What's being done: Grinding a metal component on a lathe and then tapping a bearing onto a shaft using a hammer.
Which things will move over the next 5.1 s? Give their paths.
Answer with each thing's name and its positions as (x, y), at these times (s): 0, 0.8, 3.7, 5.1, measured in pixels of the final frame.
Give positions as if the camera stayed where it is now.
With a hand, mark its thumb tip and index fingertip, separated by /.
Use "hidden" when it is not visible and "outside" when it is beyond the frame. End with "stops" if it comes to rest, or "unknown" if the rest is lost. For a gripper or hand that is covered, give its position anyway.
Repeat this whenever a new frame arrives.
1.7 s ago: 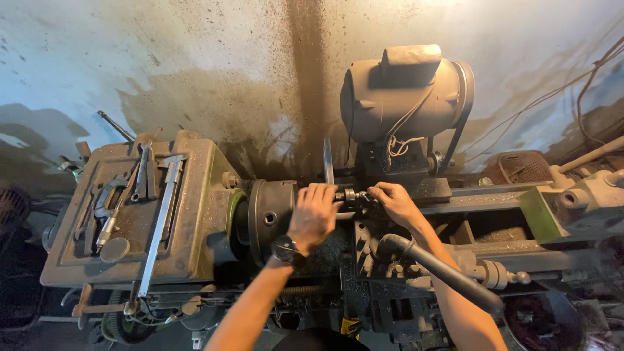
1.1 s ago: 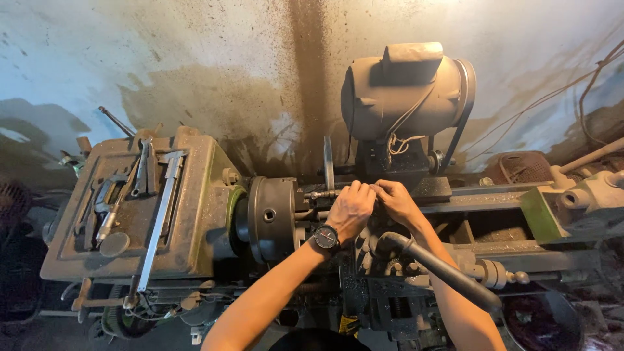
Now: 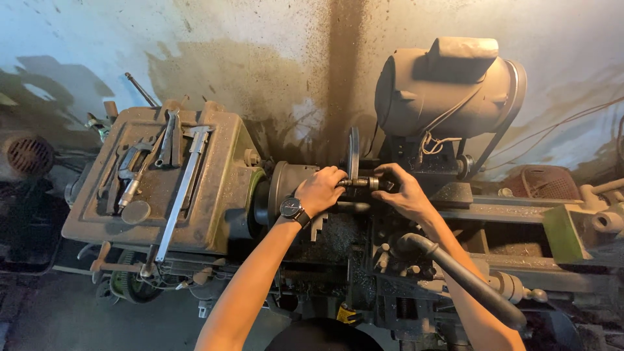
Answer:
metal camshaft with bearing: (361, 182) (360, 184) (359, 194) (378, 200)
left hand: (344, 191)/(344, 178) (343, 191)/(343, 182) (341, 200)/(340, 190) (211, 308)/(210, 310)
right hand: (373, 194)/(376, 169) (373, 196)/(373, 174) (539, 347)/(530, 336) (409, 212)/(408, 209)

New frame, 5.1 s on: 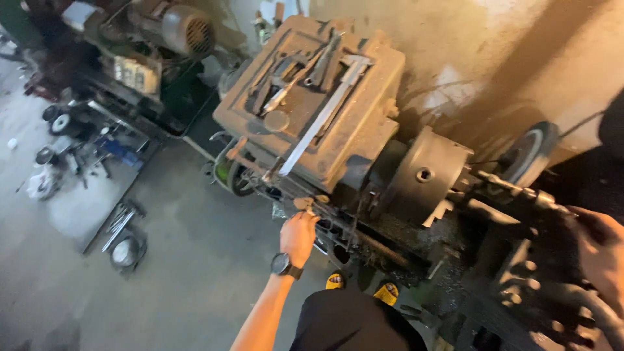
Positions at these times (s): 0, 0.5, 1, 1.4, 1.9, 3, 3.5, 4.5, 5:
left hand: (316, 218)/(312, 220) (513, 200)/(530, 172) (497, 192)/(501, 181) (495, 191)/(501, 180) (501, 190)/(504, 178) (503, 185)/(503, 180) (504, 186)/(507, 175) (507, 186)/(509, 173) (507, 182)/(502, 178)
right hand: (568, 219)/(565, 216) (573, 218)/(577, 206) (541, 213)/(553, 192) (540, 211)/(550, 192) (543, 210)/(554, 190) (530, 207)/(545, 186) (540, 200)/(541, 187) (541, 196)/(544, 183) (534, 200)/(549, 177)

